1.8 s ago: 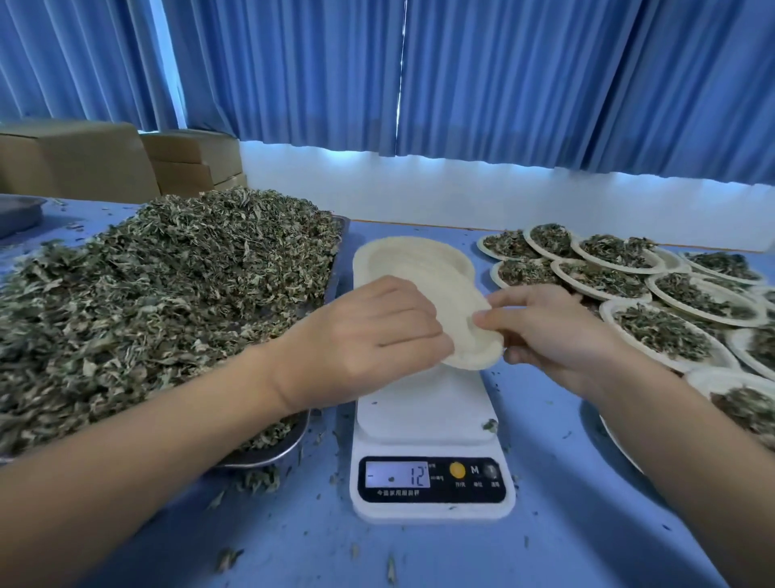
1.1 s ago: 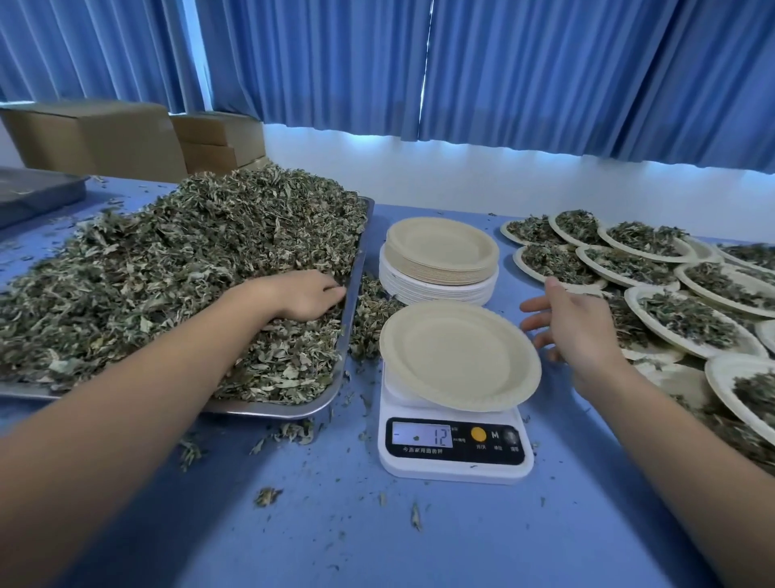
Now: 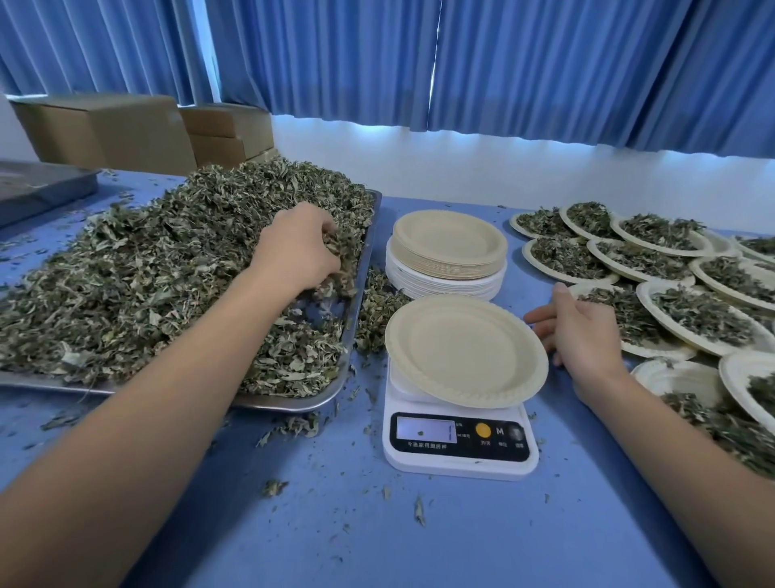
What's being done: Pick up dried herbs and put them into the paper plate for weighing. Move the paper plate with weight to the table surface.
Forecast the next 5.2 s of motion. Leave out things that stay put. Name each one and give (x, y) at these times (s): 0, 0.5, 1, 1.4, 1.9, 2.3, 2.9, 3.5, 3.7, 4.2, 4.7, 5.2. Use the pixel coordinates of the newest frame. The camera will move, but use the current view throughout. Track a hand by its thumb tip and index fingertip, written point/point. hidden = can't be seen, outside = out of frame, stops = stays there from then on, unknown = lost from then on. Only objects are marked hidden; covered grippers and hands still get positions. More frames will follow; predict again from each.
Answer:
beige paper plate: (466, 350) (466, 350) (466, 350) (466, 350) (466, 350) (466, 350) (466, 350) (488, 343) (564, 309) outside outside outside
handful of dried herbs: (329, 269) (330, 257) (335, 221) (477, 312) (461, 320) (461, 320) (461, 320) (490, 320) (566, 292) outside outside outside
left hand: (330, 260)/(336, 224) (334, 267)/(330, 236) (346, 232)/(336, 205) (474, 319)/(474, 283) (417, 259)/(427, 248) (329, 313)/(327, 297) (397, 282)/(394, 283) (434, 298)/(431, 301) (496, 278)/(495, 287) outside/(766, 271) outside outside
right hand: (562, 285)/(528, 322) (565, 283)/(530, 320) (563, 284)/(529, 322) (562, 284)/(528, 324) (561, 284)/(528, 324) (562, 283)/(528, 323) (532, 285)/(517, 293) (542, 300)/(539, 299) (614, 277)/(616, 279) outside outside outside

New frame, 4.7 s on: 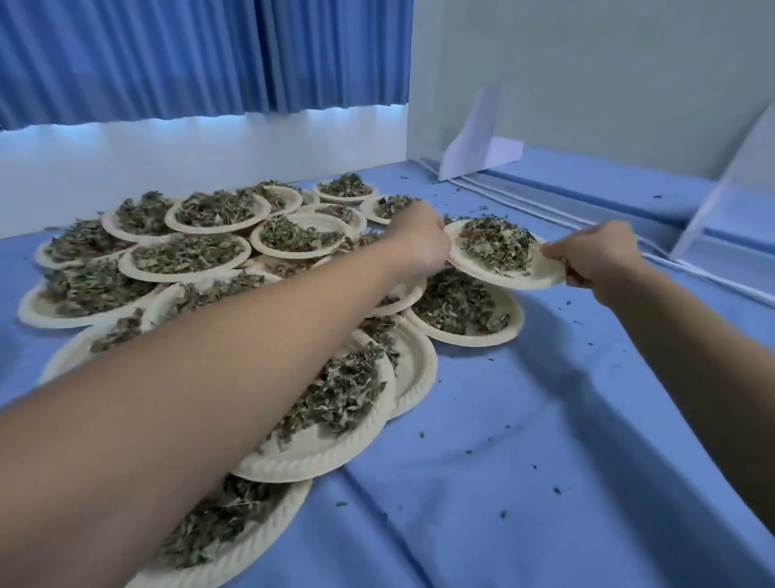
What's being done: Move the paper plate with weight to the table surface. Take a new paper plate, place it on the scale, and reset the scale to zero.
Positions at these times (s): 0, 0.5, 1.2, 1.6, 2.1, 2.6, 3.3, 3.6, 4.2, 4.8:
beige paper plate: (503, 255) (542, 277) (500, 286) hidden hidden hidden hidden hidden hidden hidden
handful of dried herbs: (496, 242) (541, 270) (499, 275) hidden hidden hidden hidden hidden hidden hidden
left hand: (427, 240)/(445, 245) (486, 278)/(485, 300) (215, 235)/(242, 229) outside outside outside outside outside outside outside
right hand: (541, 249)/(556, 259) (598, 282)/(597, 287) (245, 194)/(225, 201) outside outside outside outside outside outside outside

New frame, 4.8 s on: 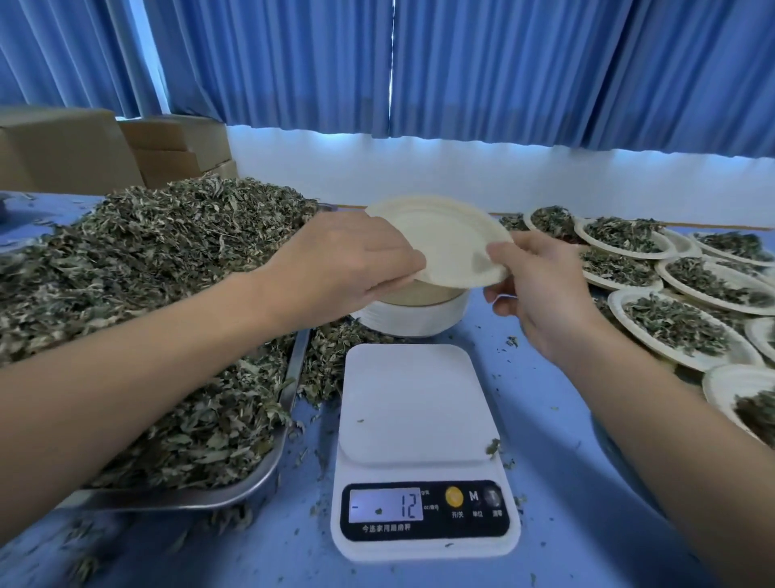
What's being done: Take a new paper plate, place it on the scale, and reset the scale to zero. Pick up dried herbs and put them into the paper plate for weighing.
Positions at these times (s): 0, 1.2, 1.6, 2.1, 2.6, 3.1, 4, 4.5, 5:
beige paper plate: (436, 241) (417, 387) stops
handful of dried herbs: hidden (271, 346) (276, 354) (272, 293) (284, 298) (290, 290) (376, 339) (404, 370) (404, 370)
left hand: (414, 262)/(411, 258) (270, 370)/(292, 339) (262, 381)/(291, 329) (263, 306)/(266, 274) (250, 312)/(277, 275) (247, 296)/(277, 269) (384, 307)/(370, 295) (392, 300)/(382, 288) (276, 327)/(267, 326)
right hand: (493, 246)/(488, 244) (500, 305)/(481, 349) (501, 307)/(483, 351) (501, 309)/(483, 354) stops

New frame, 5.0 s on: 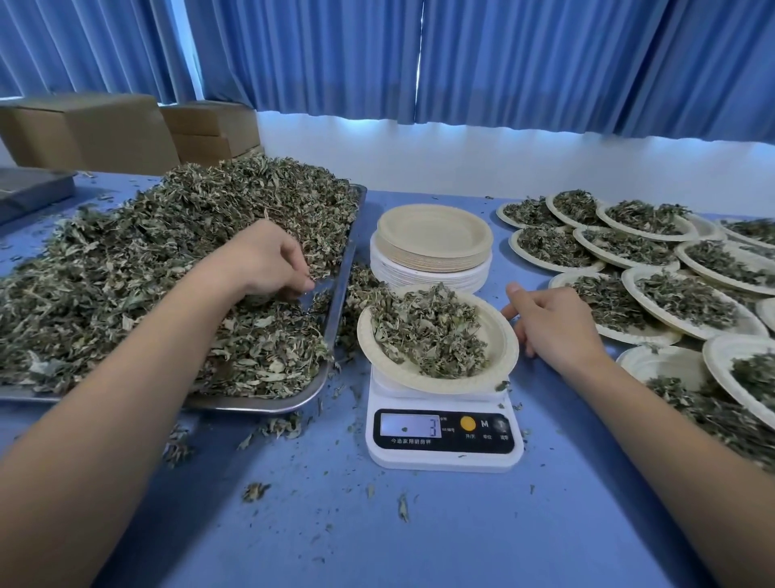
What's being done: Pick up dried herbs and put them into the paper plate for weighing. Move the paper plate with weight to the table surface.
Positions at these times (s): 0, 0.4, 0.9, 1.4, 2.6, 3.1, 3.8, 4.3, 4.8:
beige paper plate: (438, 339) (438, 339) (438, 339) (446, 341) outside outside (759, 222) (755, 231) (755, 231)
handful of dried herbs: (427, 330) (427, 330) (427, 330) (436, 332) outside outside (759, 218) (758, 226) (758, 226)
left hand: (316, 287)/(309, 285) (319, 317)/(324, 299) (311, 305)/(324, 301) (409, 307)/(408, 296) (728, 217)/(721, 222) (729, 214)/(747, 218) (707, 182)/(712, 182) (547, 167)/(542, 180) (413, 252)/(420, 260)
right hand: (513, 281)/(499, 320) (513, 280)/(498, 320) (513, 279)/(499, 319) (487, 304)/(495, 315) outside outside outside (572, 186)/(562, 186) (440, 252)/(432, 258)

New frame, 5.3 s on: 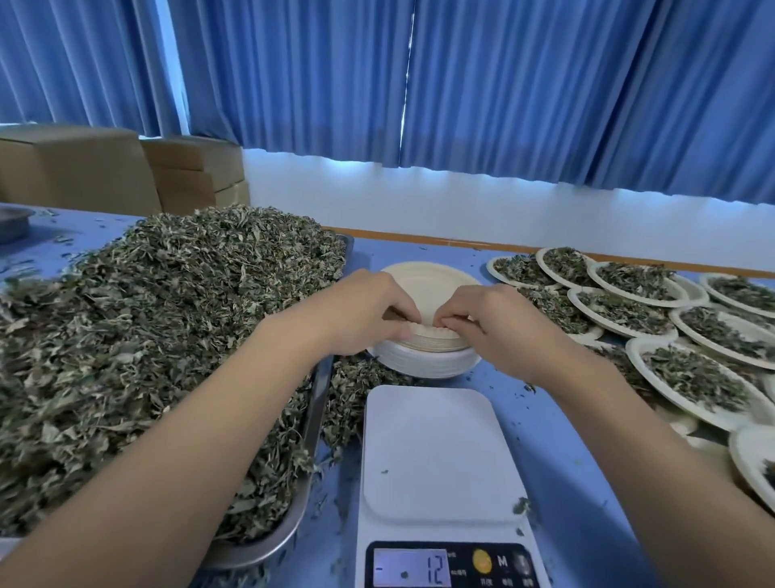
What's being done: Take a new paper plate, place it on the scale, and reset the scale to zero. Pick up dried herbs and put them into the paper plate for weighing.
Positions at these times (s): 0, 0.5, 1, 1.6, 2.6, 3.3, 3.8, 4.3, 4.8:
beige paper plate: (426, 295) (427, 296) (430, 292) (439, 283) (460, 454) (456, 446) stops
handful of dried herbs: hidden hidden hidden hidden hidden (290, 396) (291, 393) (286, 327) (289, 292)
left hand: (411, 328)/(425, 325) (421, 327)/(433, 320) (424, 308)/(438, 305) (424, 292)/(439, 289) (318, 337)/(294, 332) (288, 434)/(310, 383) (250, 409)/(279, 406) (294, 333)/(292, 304) (301, 304)/(284, 284)
right hand: (445, 319)/(433, 327) (441, 336)/(430, 323) (450, 313)/(438, 311) (456, 293)/(450, 302) (492, 404)/(475, 392) (553, 347)/(516, 383) (552, 351)/(514, 393) stops

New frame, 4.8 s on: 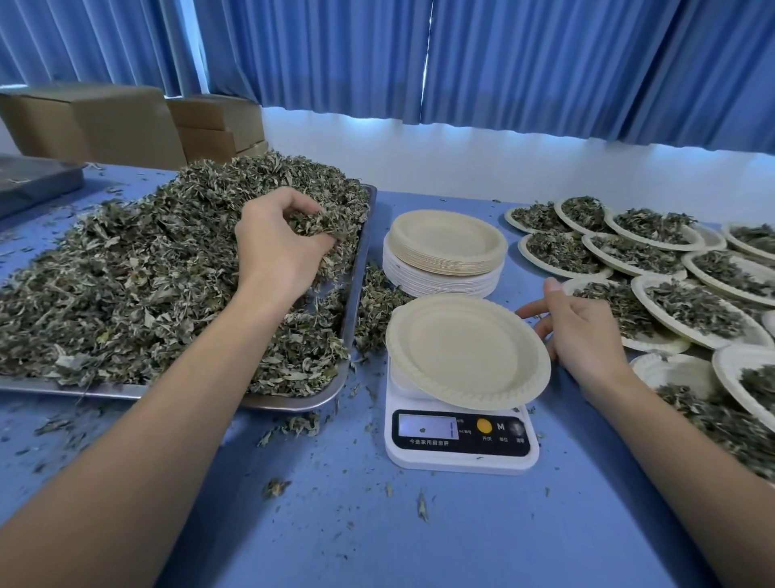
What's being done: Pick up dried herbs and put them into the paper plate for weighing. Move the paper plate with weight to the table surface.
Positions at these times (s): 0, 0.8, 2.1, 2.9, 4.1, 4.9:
beige paper plate: (467, 350) (467, 350) (470, 350) (732, 279) (740, 286) (740, 286)
handful of dried herbs: (322, 227) (459, 325) (459, 328) (719, 267) (739, 276) (739, 276)
left hand: (336, 231)/(322, 211) (344, 257)/(351, 253) (443, 402)/(437, 275) outside/(710, 214) (654, 263)/(646, 223) (437, 259)/(444, 256)
right hand: (554, 276)/(518, 315) (548, 278)/(516, 318) (511, 297)/(500, 301) outside (642, 242)/(643, 261) (448, 259)/(445, 262)

